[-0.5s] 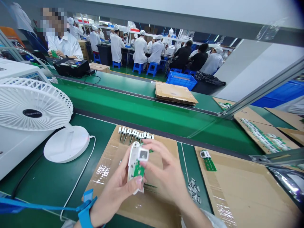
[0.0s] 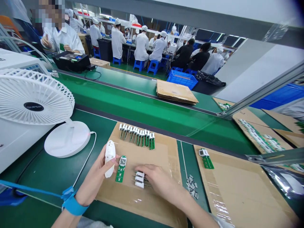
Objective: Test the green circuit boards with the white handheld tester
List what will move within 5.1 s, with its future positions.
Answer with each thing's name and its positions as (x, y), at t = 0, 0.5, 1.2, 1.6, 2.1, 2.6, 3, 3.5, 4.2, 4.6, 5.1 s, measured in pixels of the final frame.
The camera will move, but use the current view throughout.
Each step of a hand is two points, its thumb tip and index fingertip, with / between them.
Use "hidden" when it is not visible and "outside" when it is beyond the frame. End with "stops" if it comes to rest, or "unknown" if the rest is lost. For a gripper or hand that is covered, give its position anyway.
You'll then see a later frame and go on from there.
white handheld tester: (110, 159) (107, 159) (129, 161) (130, 162) (133, 165) (134, 167) (121, 158) (116, 157) (130, 157) (132, 160) (134, 164)
green circuit board with display: (121, 169) (120, 170) (132, 160) (134, 160) (138, 163) (138, 164) (153, 151) (144, 171) stops
green circuit board with display: (153, 141) (153, 141) (153, 141) (153, 141) (153, 141) (153, 141) (153, 141) (153, 141) (142, 150) (134, 157) (136, 161)
left hand: (116, 154)/(109, 144) (114, 156)/(106, 143) (133, 160)/(127, 138) (133, 159)/(129, 140) (138, 162)/(133, 142) (138, 166)/(136, 144) (130, 153)/(119, 141) (124, 152)/(116, 142) (140, 165)/(133, 139) (137, 160)/(131, 140) (137, 162)/(134, 142)
right hand: (148, 175)/(133, 171) (123, 167)/(123, 159) (135, 154)/(132, 146) (136, 156)/(132, 147) (139, 159)/(136, 149) (138, 160)/(136, 150) (154, 153)/(143, 147) (153, 149)/(146, 145) (144, 149)/(145, 136) (136, 155)/(133, 146) (138, 158)/(135, 148)

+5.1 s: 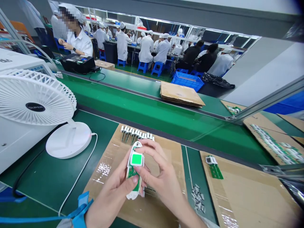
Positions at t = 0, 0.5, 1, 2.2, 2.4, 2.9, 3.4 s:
white handheld tester: (134, 171) (135, 173) (120, 162) (128, 168) (130, 166) (132, 169) (133, 169)
green circuit board with display: (136, 169) (137, 172) (153, 153) (144, 174) (144, 174) hidden hidden
green circuit board with display: (153, 139) (153, 139) (153, 139) (157, 144) (147, 152) (132, 166) (134, 168)
left hand: (137, 170)/(135, 147) (140, 173)/(138, 149) (125, 157)/(118, 144) (134, 171)/(128, 149) (141, 177)/(134, 146) (136, 168)/(132, 144) (138, 169)/(133, 145)
right hand: (138, 165)/(135, 154) (139, 167)/(135, 156) (155, 155)/(145, 148) (157, 140)/(159, 136) (152, 146)/(152, 138) (136, 161)/(134, 152) (137, 163)/(134, 153)

